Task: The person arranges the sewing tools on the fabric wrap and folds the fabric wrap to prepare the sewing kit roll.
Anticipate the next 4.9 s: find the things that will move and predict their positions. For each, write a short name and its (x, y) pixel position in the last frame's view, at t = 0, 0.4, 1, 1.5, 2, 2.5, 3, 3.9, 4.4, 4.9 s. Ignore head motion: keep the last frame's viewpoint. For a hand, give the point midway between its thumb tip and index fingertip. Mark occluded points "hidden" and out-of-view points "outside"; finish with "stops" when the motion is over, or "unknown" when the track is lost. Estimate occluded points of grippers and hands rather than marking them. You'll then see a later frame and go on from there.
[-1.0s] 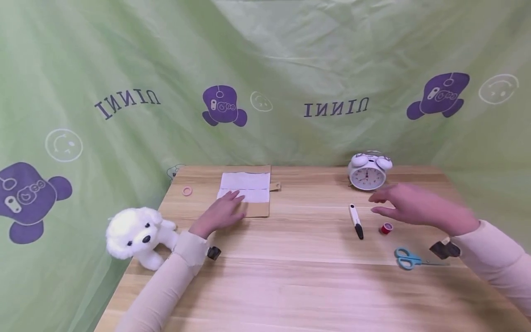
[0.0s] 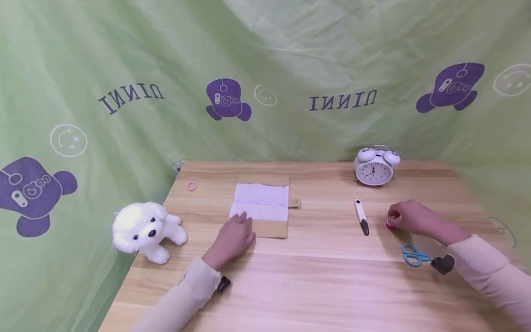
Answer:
tan fabric wrap with white lining: (260, 205) (268, 219) (268, 218) (278, 231) (282, 242) stops
red thread spool: (391, 222) (389, 223) (389, 222) (387, 223) (374, 158) (293, 165) (276, 220) (271, 229) (272, 228) (270, 235)
left hand: (252, 227) (250, 224) (249, 221) (259, 238) (258, 233) (264, 232) (260, 235) unknown
right hand: (391, 225) (390, 228) (389, 227) (388, 227) (377, 159) (293, 168) (275, 220) (268, 232) stops

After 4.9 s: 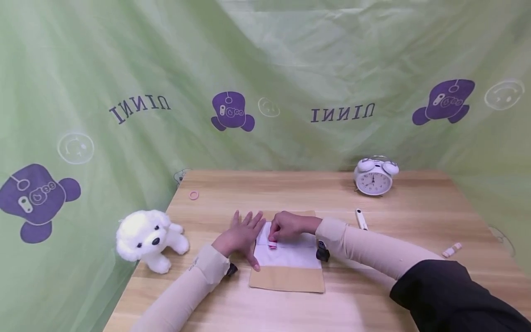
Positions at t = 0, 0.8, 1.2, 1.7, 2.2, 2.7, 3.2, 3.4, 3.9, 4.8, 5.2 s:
white and black thread snips: (363, 222) (363, 222) (363, 222) (363, 222) (363, 222) (366, 228) (339, 213) (312, 206) (268, 222) (263, 227) (263, 230)
right hand: (272, 242) (272, 244) (273, 244) (309, 202) (372, 209) (362, 216) (339, 200) (313, 192) (265, 207) (260, 216) (261, 217)

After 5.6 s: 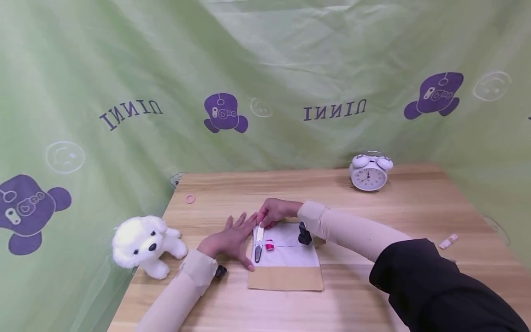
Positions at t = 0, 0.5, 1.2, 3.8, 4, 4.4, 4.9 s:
small pink and white needle case: (448, 242) (448, 242) (448, 242) hidden hidden (423, 211) (387, 169)

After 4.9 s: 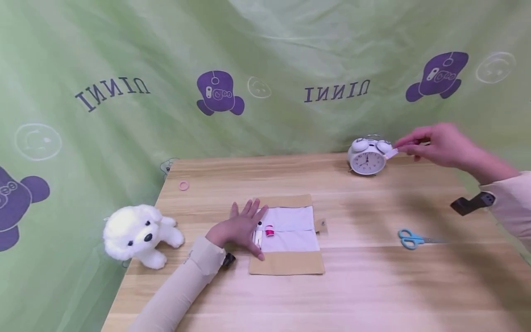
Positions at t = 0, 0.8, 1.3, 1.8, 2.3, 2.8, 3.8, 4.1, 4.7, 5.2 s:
small pink and white needle case: (392, 152) (303, 202) (292, 214) (291, 219) (291, 221) (291, 227) (292, 233) stops
right hand: (400, 148) (302, 198) (293, 209) (290, 214) (290, 216) (291, 220) (378, 175) unknown

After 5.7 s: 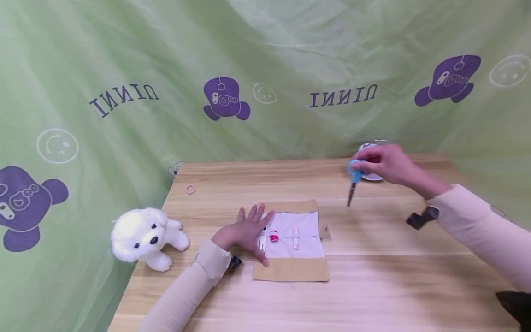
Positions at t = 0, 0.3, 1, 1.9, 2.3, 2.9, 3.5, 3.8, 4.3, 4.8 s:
blue-handled scissors: (354, 180) (304, 184) (286, 213) (287, 227) (286, 228) (286, 234) stops
right hand: (355, 169) (304, 172) (281, 202) (284, 213) (282, 214) (284, 220) (284, 219) (284, 218) (282, 222) (285, 218)

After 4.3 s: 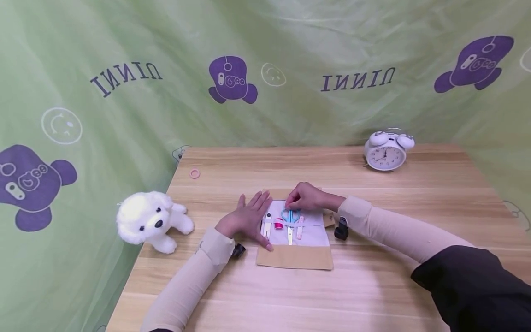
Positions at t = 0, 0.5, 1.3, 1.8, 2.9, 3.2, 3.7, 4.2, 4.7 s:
tan fabric wrap with white lining: (294, 226) (294, 226) (293, 225) (298, 221) (311, 217) stops
red thread spool: (279, 224) (279, 224) (279, 224) (286, 224) (315, 226) (315, 226) (317, 230) hidden hidden
white and black thread snips: (267, 229) (267, 229) (267, 229) (278, 233) (320, 238) (319, 239) (323, 239) hidden hidden
small pink and white needle case: (300, 228) (300, 228) (300, 228) (307, 220) (317, 209) (318, 209) (318, 212) (320, 214) hidden
blue-handled scissors: (290, 225) (290, 225) (290, 225) (296, 221) (311, 216) (312, 216) (312, 219) (310, 219) (307, 213)
left hand: (272, 223) (272, 222) (267, 200) (263, 211) (280, 243) (280, 241) (279, 241) (278, 227) (277, 216)
right hand: (287, 209) (290, 206) (332, 263) (341, 244) (356, 250) (355, 248) (357, 242) (356, 231) (353, 224)

